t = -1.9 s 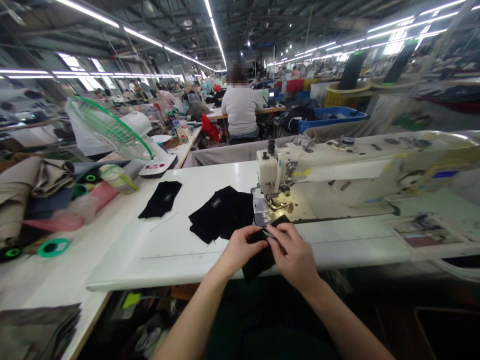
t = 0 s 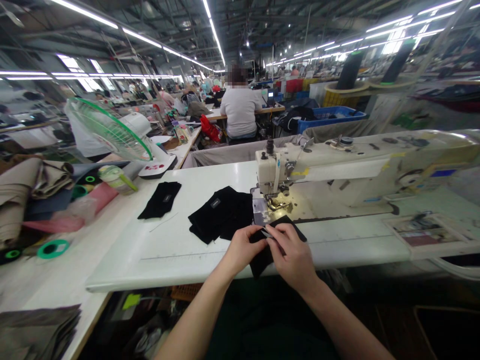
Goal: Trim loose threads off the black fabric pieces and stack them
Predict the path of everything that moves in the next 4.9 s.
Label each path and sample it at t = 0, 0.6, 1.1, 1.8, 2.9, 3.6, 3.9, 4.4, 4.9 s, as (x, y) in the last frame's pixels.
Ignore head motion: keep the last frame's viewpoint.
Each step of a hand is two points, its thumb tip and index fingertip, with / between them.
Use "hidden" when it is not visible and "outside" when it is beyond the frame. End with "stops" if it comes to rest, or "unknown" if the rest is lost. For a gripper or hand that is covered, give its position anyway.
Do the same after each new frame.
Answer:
left hand: (267, 241)/(272, 232) (268, 240)/(273, 231) (268, 241)/(273, 231) (271, 242)/(276, 232) (264, 228)/(266, 225) (267, 229)/(269, 227) (267, 230)/(269, 227) stops

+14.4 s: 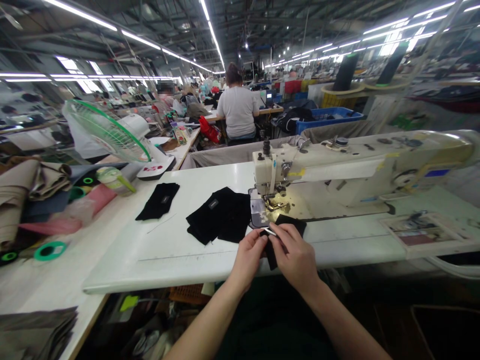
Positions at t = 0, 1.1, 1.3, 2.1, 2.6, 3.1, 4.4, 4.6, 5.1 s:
left hand: (271, 235)/(272, 231) (270, 233)/(270, 230) (270, 233)/(271, 230) (270, 233)/(272, 232) (268, 232)/(270, 232) (269, 233)/(272, 233) (270, 234)/(273, 236) (270, 233)/(272, 237) (268, 233)/(270, 241)

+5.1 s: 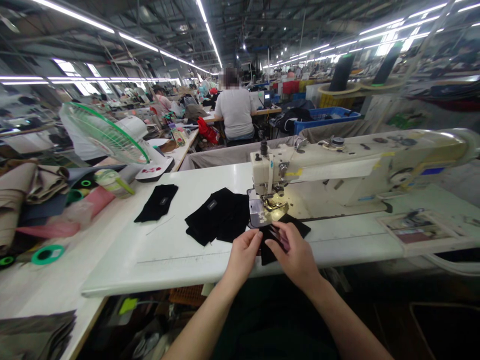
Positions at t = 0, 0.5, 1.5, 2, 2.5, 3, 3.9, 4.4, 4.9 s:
black fabric piece: (271, 241) (271, 249) (269, 238) (266, 233) (269, 231) (265, 230) (261, 232) (272, 241) (257, 240)
small metal thread snips: (278, 236) (295, 217) (305, 224) (282, 259) (283, 253) (288, 232) (276, 252) (333, 211) (388, 209)
left hand: (266, 233)/(268, 241) (255, 236)/(254, 240) (248, 222)/(240, 218) (268, 237)/(259, 242) (270, 240)/(263, 242) (276, 251)/(275, 239) (271, 246)/(277, 247) (250, 237)/(246, 241) (231, 232)/(227, 235)
right hand: (271, 239)/(271, 225) (288, 215)/(283, 223) (288, 227)/(290, 229) (272, 255)/(268, 251) (275, 247)/(273, 247) (276, 236)/(281, 247) (275, 246)/(269, 241) (317, 212)/(323, 220) (360, 207)/(373, 214)

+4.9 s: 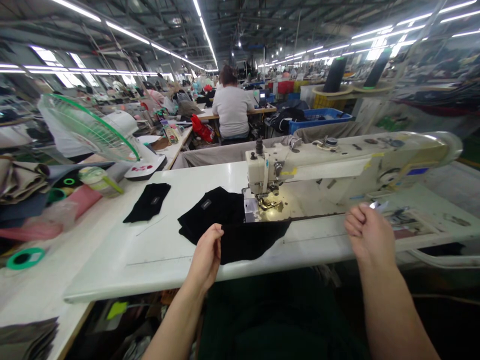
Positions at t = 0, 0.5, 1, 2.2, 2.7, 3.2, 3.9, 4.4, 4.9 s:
black fabric piece: (251, 240) (270, 247) (270, 249) (274, 250) (275, 252) (278, 253) (278, 253) (281, 254) (283, 258)
small metal thread snips: (377, 207) (348, 206) (375, 200) (288, 235) (288, 233) (289, 232) (290, 233) (298, 229) (300, 231)
left hand: (225, 232)/(221, 236) (254, 232)/(252, 217) (280, 231)/(280, 233) (275, 223)/(273, 227) (278, 234)/(274, 221) (279, 234)/(277, 222) (278, 233)/(274, 218) (280, 236)/(277, 220) (279, 242)/(280, 222)
right hand: (351, 206)/(363, 213) (327, 205)/(335, 212) (344, 199)/(357, 211) (286, 235)/(281, 225) (287, 233)/(284, 223) (287, 232)/(283, 222) (290, 233)/(285, 221) (292, 228)/(290, 219) (298, 225)/(294, 228)

